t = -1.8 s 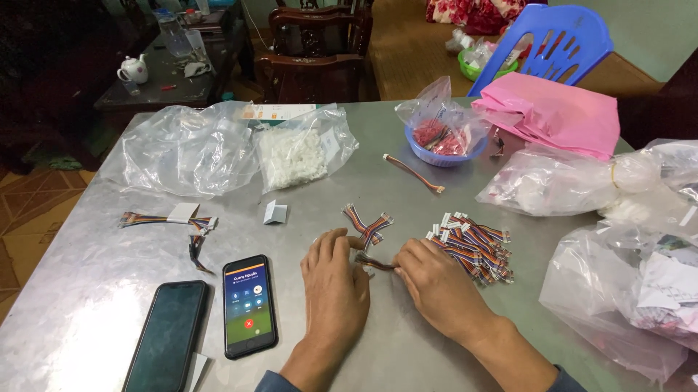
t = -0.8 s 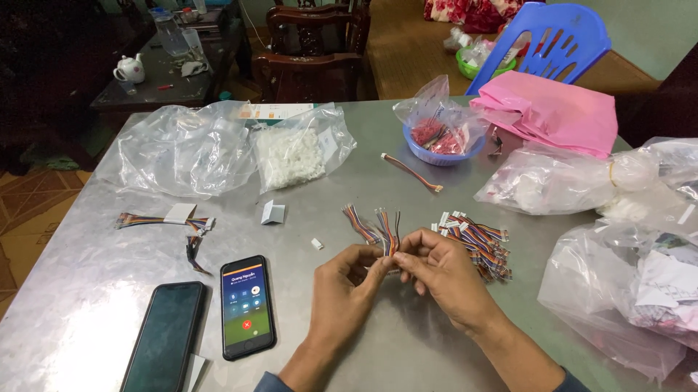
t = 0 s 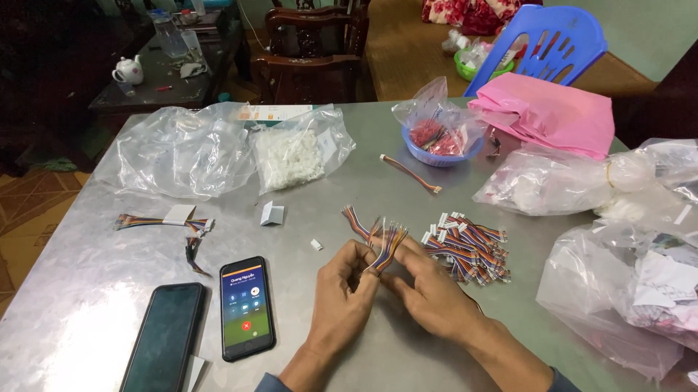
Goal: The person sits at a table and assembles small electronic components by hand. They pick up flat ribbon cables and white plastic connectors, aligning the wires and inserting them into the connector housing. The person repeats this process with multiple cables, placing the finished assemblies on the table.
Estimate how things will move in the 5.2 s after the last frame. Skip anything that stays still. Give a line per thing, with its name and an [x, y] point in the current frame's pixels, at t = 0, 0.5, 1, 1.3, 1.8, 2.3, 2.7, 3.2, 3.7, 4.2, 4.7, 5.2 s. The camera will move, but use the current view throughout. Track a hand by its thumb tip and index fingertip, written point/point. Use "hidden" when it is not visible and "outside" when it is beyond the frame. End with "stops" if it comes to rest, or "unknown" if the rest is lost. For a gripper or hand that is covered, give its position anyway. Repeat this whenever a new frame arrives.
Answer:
multicolored ribbon cable: [386, 252] [385, 238] [403, 251] [404, 247] [424, 236] [417, 240] [415, 249] [404, 255] [406, 258] [403, 261] [405, 255] [407, 255]
left hand: [368, 275]/[371, 276] [382, 256]/[381, 260] [396, 267]/[395, 277] [392, 266]/[395, 276] [361, 258]/[375, 254] [367, 276]/[370, 273] [382, 257]/[383, 250] [377, 256]/[381, 242] [380, 259]/[385, 246] [378, 261]/[386, 250] [385, 259]/[386, 261] [386, 262]/[390, 247]
right hand: [386, 276]/[368, 238] [395, 250]/[381, 251] [393, 258]/[400, 266] [395, 253]/[406, 265] [414, 235]/[411, 237] [409, 252]/[412, 251] [401, 260]/[407, 260] [392, 264]/[393, 262] [394, 265]/[394, 266] [389, 270]/[390, 273] [393, 264]/[399, 264] [398, 266]/[403, 265]

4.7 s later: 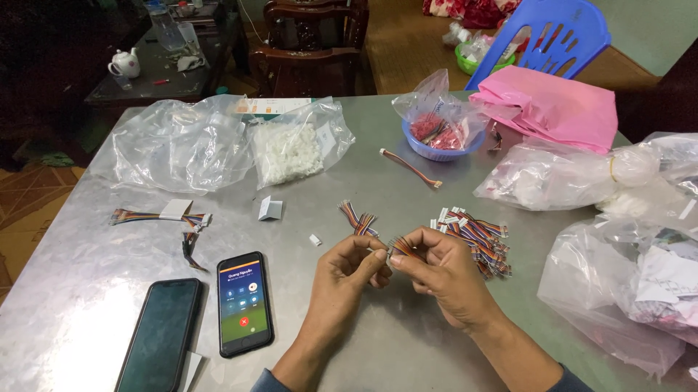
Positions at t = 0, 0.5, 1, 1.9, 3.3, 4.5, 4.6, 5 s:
left hand: [385, 253]/[386, 255] [386, 257]/[390, 241] stops

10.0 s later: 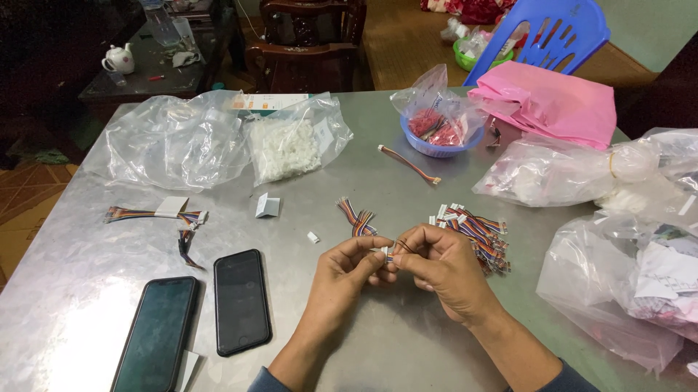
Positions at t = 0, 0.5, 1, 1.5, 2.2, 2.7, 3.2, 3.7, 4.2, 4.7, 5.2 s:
multicolored ribbon cable: [398, 254] [397, 255] [399, 257] [396, 256] [397, 257] [396, 261] [411, 249] [445, 246] [447, 254] hidden hidden
multicolored ribbon cable: [361, 221] [361, 221] [361, 221] [361, 221] [361, 221] [361, 221] [361, 221] [361, 221] [365, 237] [364, 241] [409, 246]
small white plastic connector: [385, 253] [385, 252] [386, 254] [386, 253] [387, 254] [388, 255] [391, 243] [404, 244] [416, 244] hidden hidden
left hand: [385, 253]/[392, 246] [384, 252]/[391, 249] [386, 253]/[392, 247] [385, 254]/[393, 246] [385, 254]/[392, 249] [385, 255]/[395, 249] [367, 243]/[377, 234] [363, 258]/[361, 248] [360, 257]/[363, 254] [345, 255]/[357, 238] [397, 274]/[386, 255]
right hand: [394, 260]/[407, 263] [394, 252]/[403, 257] [399, 255]/[409, 259] [393, 255]/[404, 261] [400, 253]/[407, 260] [399, 260]/[404, 266] [399, 248]/[403, 249] [407, 258]/[410, 260] [385, 295]/[374, 279] [390, 271]/[388, 275] [397, 243]/[407, 252]

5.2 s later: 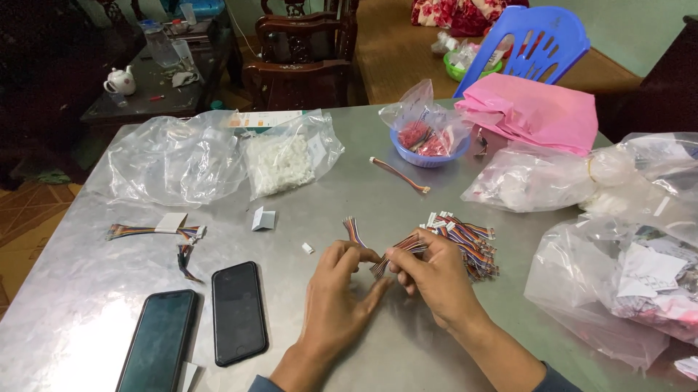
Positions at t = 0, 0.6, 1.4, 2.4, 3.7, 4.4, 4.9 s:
left hand: [388, 281]/[376, 264] [366, 263]/[369, 264] [391, 278]/[380, 263] [379, 264]/[386, 275] [374, 259]/[368, 249] [365, 254]/[370, 241] [366, 254]/[373, 242]
right hand: [387, 251]/[397, 260] [381, 259]/[382, 262] [392, 252]/[399, 258] [383, 252]/[384, 251] [389, 253]/[396, 254] [386, 258]/[392, 258] [383, 263]/[380, 262]

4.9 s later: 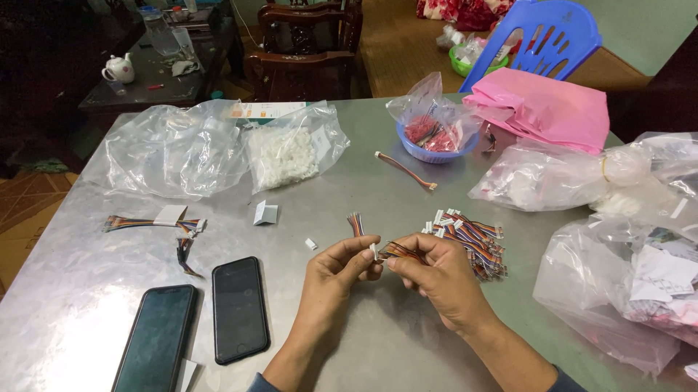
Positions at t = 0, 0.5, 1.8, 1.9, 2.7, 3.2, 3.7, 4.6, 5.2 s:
left hand: [372, 252]/[379, 239] [373, 254]/[379, 253] [377, 259]/[387, 245] [377, 260]/[387, 246] [376, 259]/[384, 247] [381, 255]/[384, 257] [382, 256]/[386, 258] [379, 261]/[386, 249] [384, 257]/[384, 257]
right hand: [389, 261]/[386, 260] [383, 263]/[384, 270] [387, 268]/[401, 267] [386, 267]/[401, 267] [384, 263]/[392, 266] [387, 263]/[395, 265] [389, 262]/[396, 258] [391, 266]/[397, 264] [388, 266]/[396, 265]

